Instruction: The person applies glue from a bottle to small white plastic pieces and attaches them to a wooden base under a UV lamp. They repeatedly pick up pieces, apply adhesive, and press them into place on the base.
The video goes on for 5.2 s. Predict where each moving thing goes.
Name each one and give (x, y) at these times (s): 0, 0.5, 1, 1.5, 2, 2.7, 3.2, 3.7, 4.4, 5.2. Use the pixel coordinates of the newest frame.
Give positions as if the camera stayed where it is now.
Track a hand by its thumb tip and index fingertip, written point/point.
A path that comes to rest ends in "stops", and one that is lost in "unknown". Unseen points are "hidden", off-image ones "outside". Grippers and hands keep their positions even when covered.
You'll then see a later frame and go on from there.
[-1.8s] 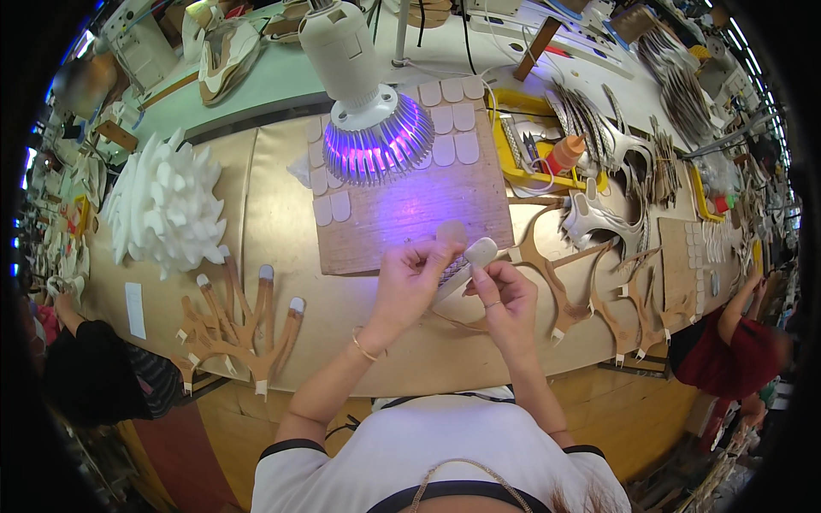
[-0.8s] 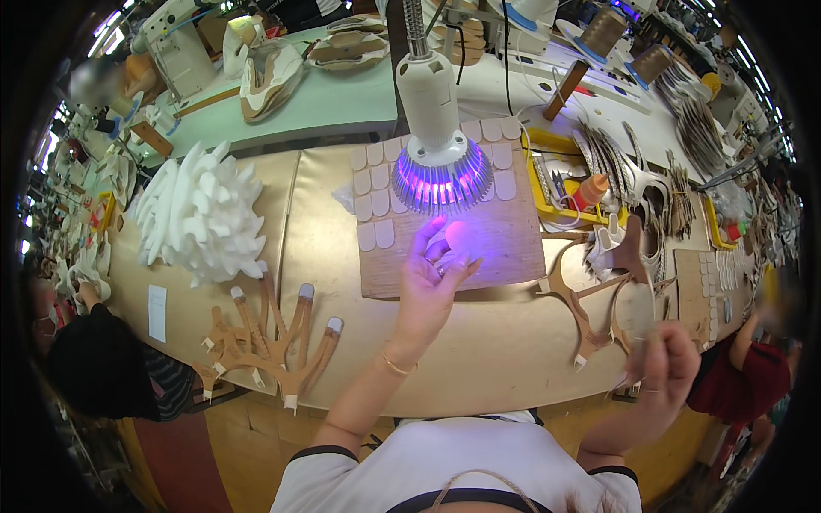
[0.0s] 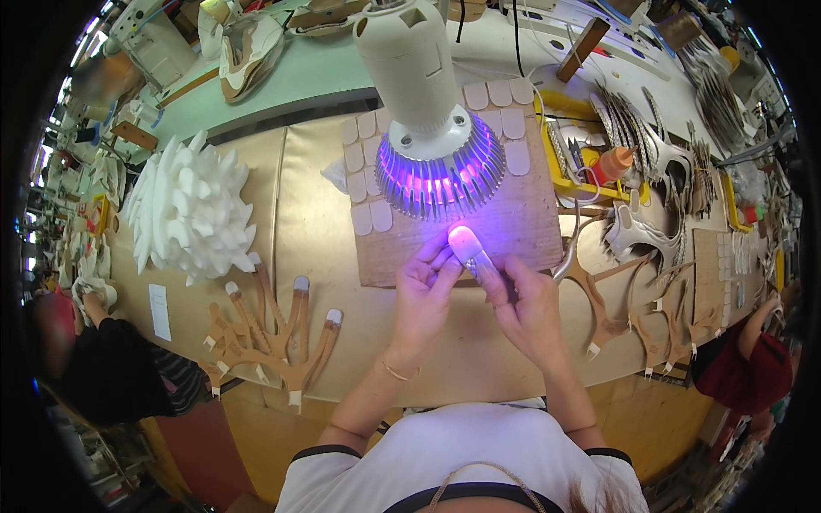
tan shoe upper piece with braided strap: (485, 267) (486, 266) (486, 268) (488, 269) (483, 270) (478, 250) (479, 247) (479, 252) (484, 253) (486, 251)
small oval tab: (460, 237) (462, 236) (463, 240) (465, 240) (459, 244) (459, 227) (457, 219) stops
left hand: (459, 255)/(457, 227) (459, 258)/(457, 231) (460, 261)/(457, 234) (460, 261)/(459, 235) (458, 256)/(459, 233) (449, 221)/(449, 209) (456, 247)/(450, 211) (450, 252)/(451, 218) (463, 256)/(458, 218) (467, 224)/(472, 214)
right hand: (485, 270)/(491, 271) (488, 272)/(494, 273) (488, 273)/(495, 278) (489, 273)/(497, 278) (492, 278)/(490, 271) (478, 252)/(476, 250) (485, 257)/(484, 260) (485, 262)/(490, 264) (489, 264)/(496, 266) (488, 260)/(490, 261)

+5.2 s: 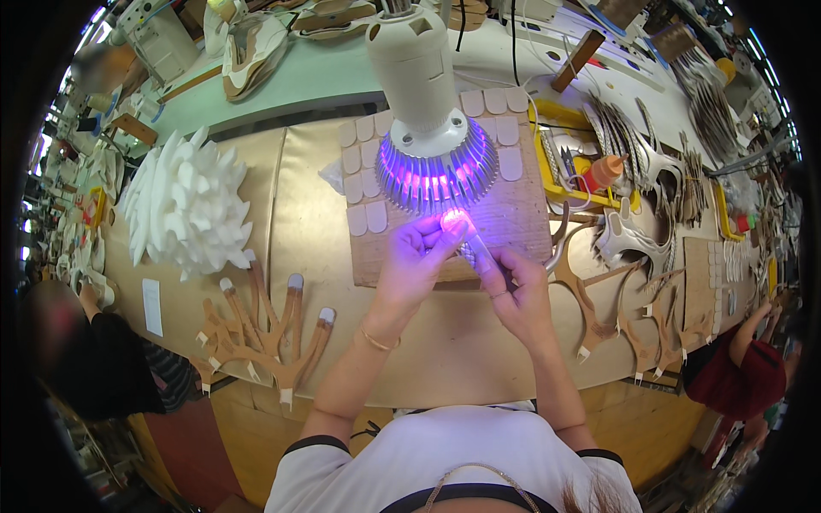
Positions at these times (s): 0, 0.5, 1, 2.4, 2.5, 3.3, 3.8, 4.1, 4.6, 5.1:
tan shoe upper piece with braided strap: (478, 253) (481, 255) (484, 257) (704, 217) (696, 203) (654, 175) hidden hidden hidden hidden
small oval tab: (455, 223) (461, 227) (466, 231) (714, 144) (701, 132) hidden hidden hidden hidden hidden
tan shoe upper piece with white-tipped strap: (305, 360) (305, 360) (305, 360) (305, 360) (305, 360) (305, 360) (313, 349) (244, 345) (304, 415) (550, 299)
left hand: (461, 226)/(465, 216) (467, 232)/(469, 219) (475, 235)/(474, 222) (424, 283)/(438, 280) (419, 285)/(433, 282) (327, 294)/(319, 284) (322, 346)/(304, 339) (249, 355)/(244, 352) (325, 413)/(317, 384) (544, 305)/(550, 289)
right hand: (480, 262)/(481, 263) (484, 267)/(475, 265) (483, 269)/(482, 277) (719, 187)/(717, 199) (705, 169)/(707, 182) (657, 156)/(663, 150) (643, 220)/(645, 213) (623, 214)/(626, 207) (596, 281)/(593, 270) (564, 325)/(563, 306)

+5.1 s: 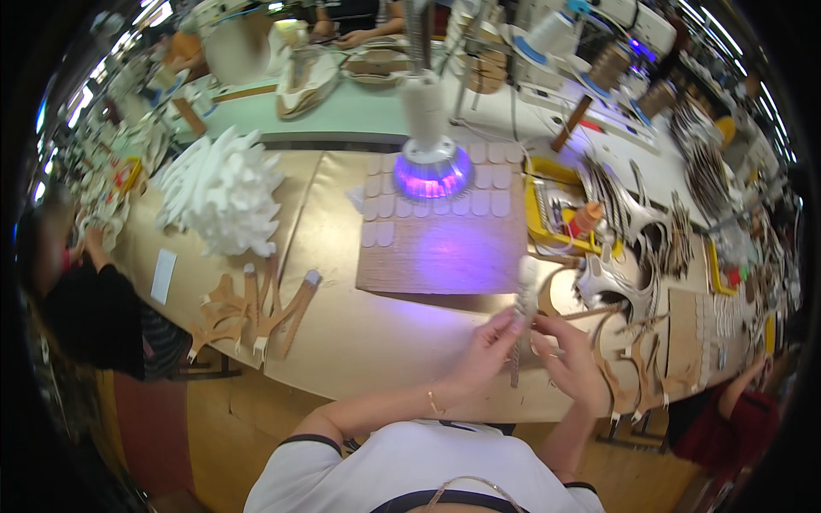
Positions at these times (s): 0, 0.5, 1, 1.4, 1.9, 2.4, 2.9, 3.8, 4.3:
tan shoe upper piece with white-tipped strap: (523, 314) (464, 303) (445, 276) (448, 278) (459, 267) (448, 274) (441, 280) stops
small white oval tab: (385, 233) (385, 233) (373, 235) (425, 284) (422, 269) (421, 244) stops
left hand: (518, 321)/(527, 313) (389, 248)/(378, 236) (366, 238)/(367, 239) (405, 281)/(408, 280) (419, 278)/(429, 268) (410, 246)/(407, 220) (418, 255)/(412, 221) (418, 263)/(408, 217) (413, 269)/(406, 219)
right hand: (534, 337)/(535, 323) (459, 307)/(459, 304) (438, 276)/(441, 272) (436, 276)/(441, 270) (440, 266)/(452, 255) (441, 283)/(444, 287) (434, 286)/(442, 290) (440, 289)/(443, 293) (438, 291)/(439, 294)

